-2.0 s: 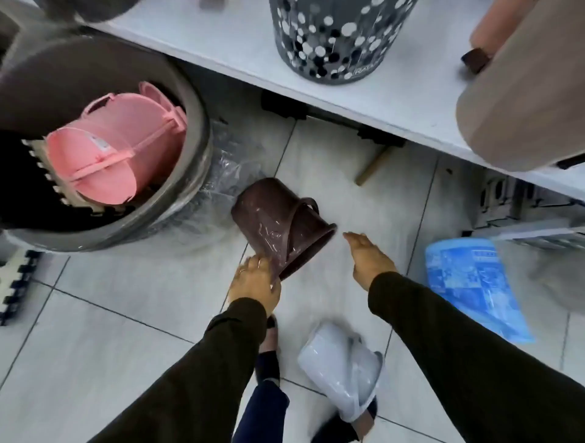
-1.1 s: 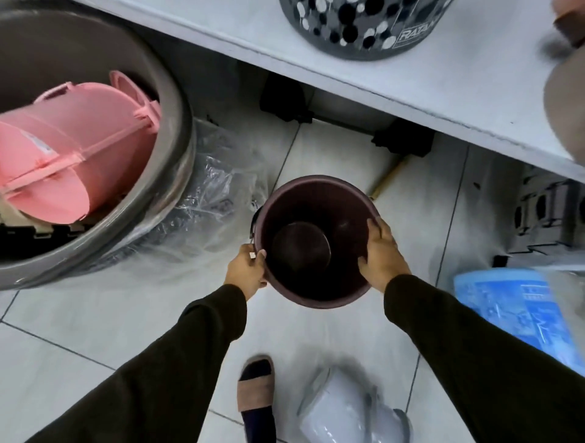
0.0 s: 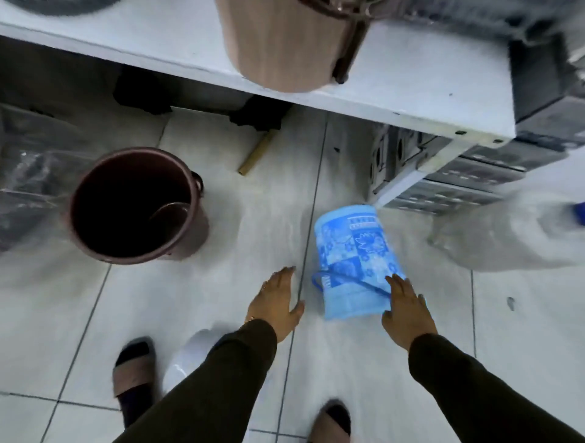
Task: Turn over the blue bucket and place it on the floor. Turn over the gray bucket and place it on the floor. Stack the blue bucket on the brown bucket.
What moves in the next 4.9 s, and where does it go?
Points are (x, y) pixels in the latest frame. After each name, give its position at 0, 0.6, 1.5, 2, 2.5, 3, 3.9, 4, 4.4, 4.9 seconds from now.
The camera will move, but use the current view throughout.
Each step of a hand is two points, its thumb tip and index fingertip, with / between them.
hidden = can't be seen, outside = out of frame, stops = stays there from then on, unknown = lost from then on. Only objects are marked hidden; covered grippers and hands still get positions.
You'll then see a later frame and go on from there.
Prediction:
blue bucket: (356, 262) (386, 284) (379, 242) (379, 242) (379, 242) (379, 242) (381, 237) (380, 237) (364, 234) (184, 169)
light gray bucket: (192, 359) (192, 359) (192, 359) (215, 398) (240, 358) (225, 375) (219, 368) (218, 367) stops
left hand: (302, 297)/(290, 264) (354, 268)/(348, 261) (315, 315)/(313, 287) (223, 407)/(252, 403) (189, 381)/(206, 378) (165, 427)/(203, 400) (350, 253)/(330, 226) (348, 254)/(332, 223) (321, 259)/(292, 216) (66, 245)/(20, 183)
right hand: (389, 312)/(390, 276) (434, 261)/(436, 242) (404, 311)/(422, 281) outside/(244, 430) (230, 420)/(223, 409) (250, 438)/(235, 406) (410, 273)/(443, 269) (414, 274)/(438, 265) (410, 266)/(418, 251) (253, 195)/(263, 158)

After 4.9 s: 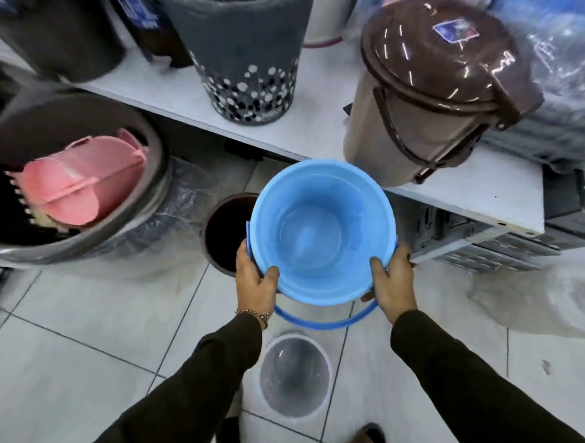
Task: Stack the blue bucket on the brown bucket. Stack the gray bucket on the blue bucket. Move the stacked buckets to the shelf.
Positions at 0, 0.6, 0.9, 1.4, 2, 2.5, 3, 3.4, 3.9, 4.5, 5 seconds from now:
brown bucket: (229, 234) (229, 234) (229, 234) (229, 234) (229, 234) hidden hidden hidden (244, 304) (189, 327) outside
blue bucket: (322, 232) (246, 232) (245, 242) (245, 242) (245, 242) (245, 242) (245, 242) (247, 244) (238, 250) (71, 168) hidden
light gray bucket: (295, 375) (295, 375) (295, 375) (295, 375) (322, 356) (254, 239) (238, 242) (243, 244) (230, 253) outside hidden
left hand: (268, 271)/(246, 233) (208, 257)/(200, 239) (210, 271)/(189, 259) (264, 379)/(243, 374) (299, 383)/(269, 352) (213, 262)/(202, 251) (207, 256)/(196, 244) (219, 258)/(208, 255) (200, 252)/(191, 252) outside unknown
right hand: (369, 257)/(378, 236) (277, 256)/(286, 242) (279, 267)/(297, 258) (323, 384)/(336, 375) (355, 367)/(359, 357) (299, 251)/(306, 241) (266, 255)/(280, 244) (264, 268)/(279, 262) (267, 282)/(275, 267) (210, 354)/(267, 269) unknown

